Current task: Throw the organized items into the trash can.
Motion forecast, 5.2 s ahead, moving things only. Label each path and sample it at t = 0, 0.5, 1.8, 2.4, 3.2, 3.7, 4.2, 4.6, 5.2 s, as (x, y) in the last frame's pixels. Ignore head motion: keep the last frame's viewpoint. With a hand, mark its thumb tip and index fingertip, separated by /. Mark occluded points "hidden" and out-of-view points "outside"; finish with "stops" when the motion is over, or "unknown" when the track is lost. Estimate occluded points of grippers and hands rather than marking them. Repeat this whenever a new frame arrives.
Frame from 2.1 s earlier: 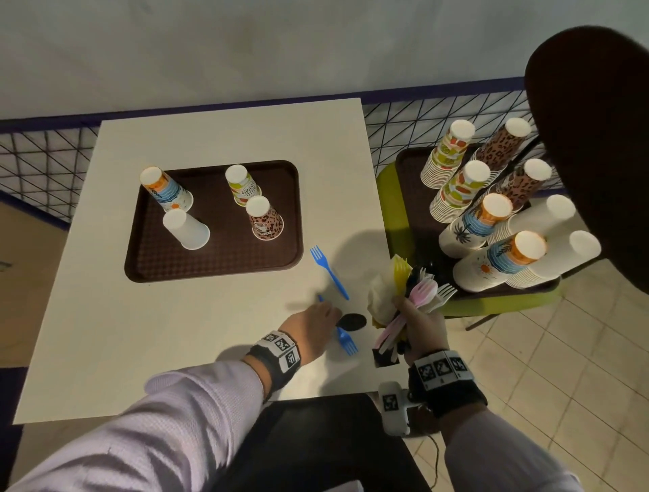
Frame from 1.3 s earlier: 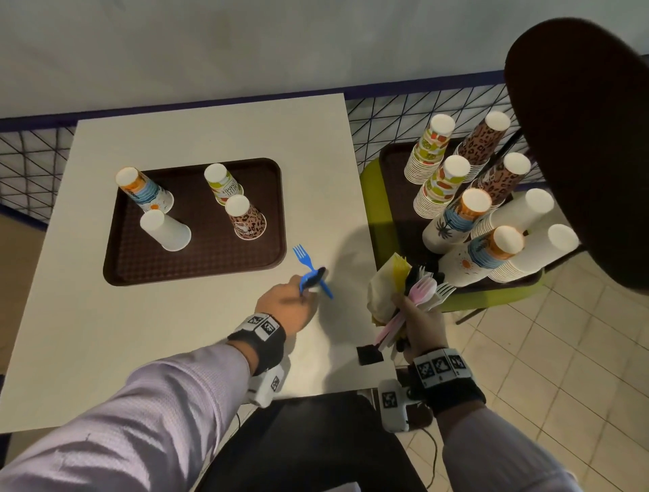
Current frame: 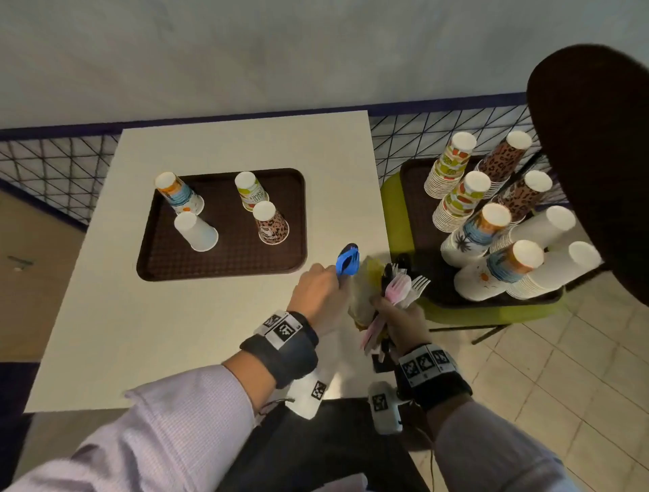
bunch of plastic cutlery and napkins: (385, 296) (372, 286) (364, 268) (362, 266) (340, 277) hidden hidden hidden hidden
blue plastic fork: (345, 265) (341, 264) (357, 259) (349, 277) (327, 288) hidden hidden hidden hidden
black plastic spoon: (349, 255) (342, 252) (375, 248) (364, 246) (345, 259) hidden hidden hidden hidden
blue plastic fork: (348, 266) (345, 263) (359, 258) (351, 277) (330, 288) hidden hidden hidden hidden
left hand: (342, 274)/(337, 292) (329, 271)/(326, 271) (346, 282)/(347, 288) (335, 276)/(330, 277) (260, 274)/(263, 264) unknown
right hand: (373, 301)/(378, 294) (348, 291)/(351, 292) (347, 267)/(346, 270) (345, 269)/(348, 265) (325, 282)/(332, 268) unknown

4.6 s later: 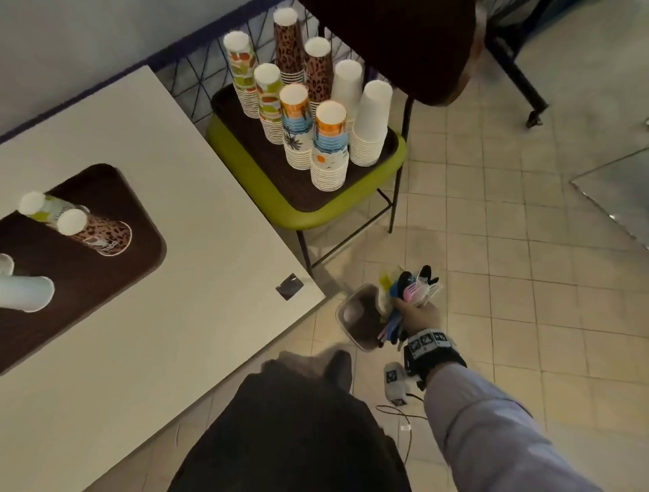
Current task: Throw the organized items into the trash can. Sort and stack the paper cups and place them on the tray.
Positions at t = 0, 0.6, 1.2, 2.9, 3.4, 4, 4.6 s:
stack of beach-print paper cups: (330, 146) (330, 146) (330, 146) (330, 146) (329, 143) (317, 143) (191, 157)

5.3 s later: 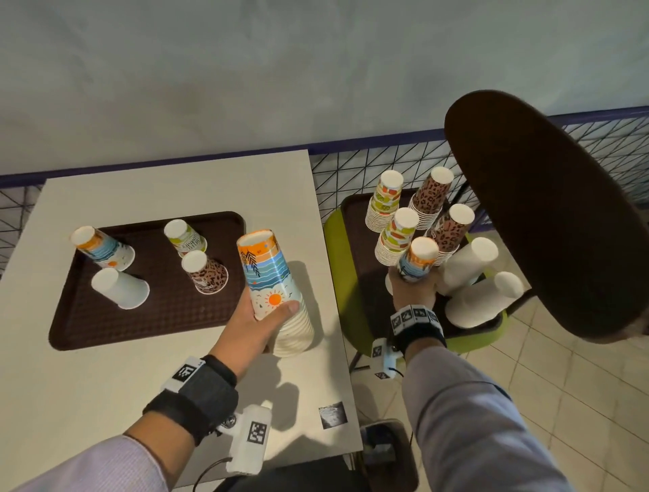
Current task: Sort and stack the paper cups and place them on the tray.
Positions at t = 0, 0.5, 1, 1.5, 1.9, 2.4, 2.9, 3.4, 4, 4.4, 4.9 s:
stack of beach-print paper cups: (275, 292) (251, 302) (181, 311) (2, 335) outside outside outside hidden hidden hidden (61, 218)
stack of beach-print paper cups: (413, 265) (409, 273) (319, 269) (180, 246) (90, 199) (86, 215) (105, 250) stops
left hand: (298, 306)/(285, 276) (271, 318)/(264, 294) (207, 325)/(201, 303) (35, 336)/(49, 314) outside outside outside unknown
right hand: (388, 269)/(426, 267) (384, 287)/(424, 270) (301, 279)/(313, 258) (152, 264)/(161, 240) (29, 216)/(75, 188) (49, 232)/(81, 204) (57, 246)/(99, 210) unknown

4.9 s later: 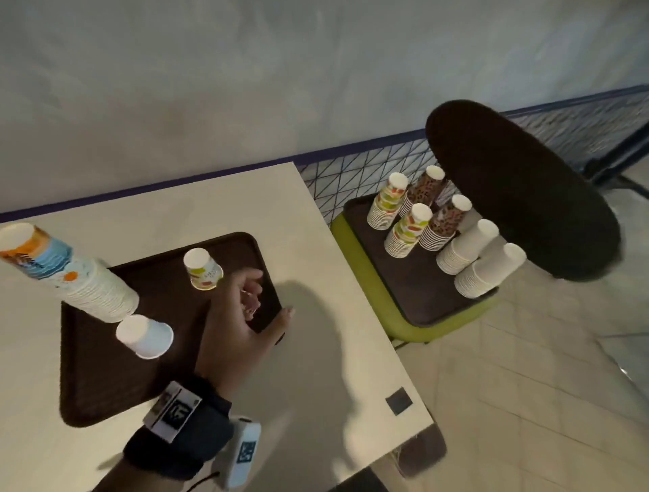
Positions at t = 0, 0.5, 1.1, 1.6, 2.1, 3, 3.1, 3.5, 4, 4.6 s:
stack of fruit-print paper cups: (408, 230) (408, 230) hidden hidden hidden (347, 243) (346, 245) (347, 256) (291, 300) (106, 353)
stack of fruit-print paper cups: (387, 201) (387, 201) (387, 201) (387, 201) (387, 201) (382, 200) (380, 200) (400, 215) (368, 251) (212, 214)

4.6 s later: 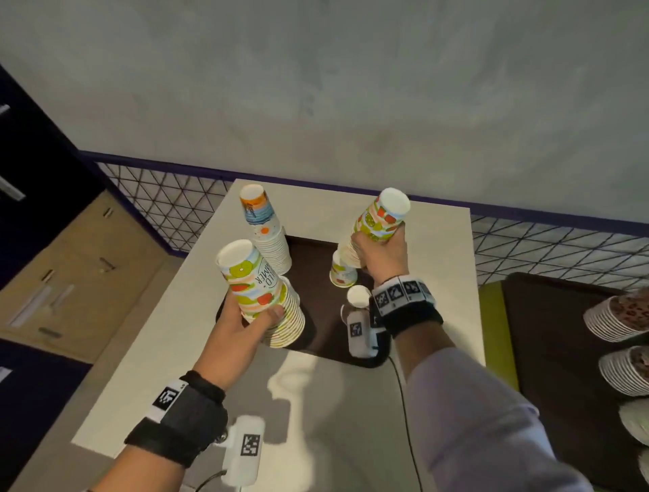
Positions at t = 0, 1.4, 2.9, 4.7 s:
stack of fruit-print paper cups: (261, 293) (251, 261) hidden (344, 238)
stack of fruit-print paper cups: (373, 227) (332, 259) stops
left hand: (280, 307)/(267, 275) (262, 281)/(247, 251) unknown
right hand: (348, 234)/(374, 219) (284, 253)/(288, 240) unknown

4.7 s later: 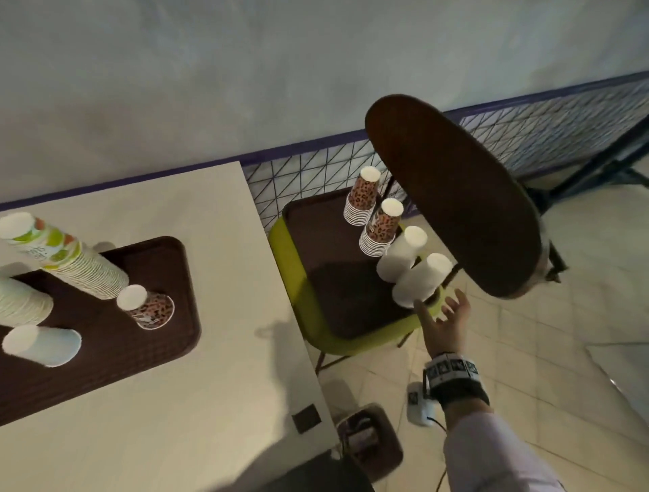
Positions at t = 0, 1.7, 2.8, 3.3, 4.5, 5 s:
stack of white paper cups: (422, 280) hidden (261, 278) (260, 282) (13, 392) outside
stack of white paper cups: (402, 254) (402, 254) (402, 254) (397, 252) (197, 329) (69, 300)

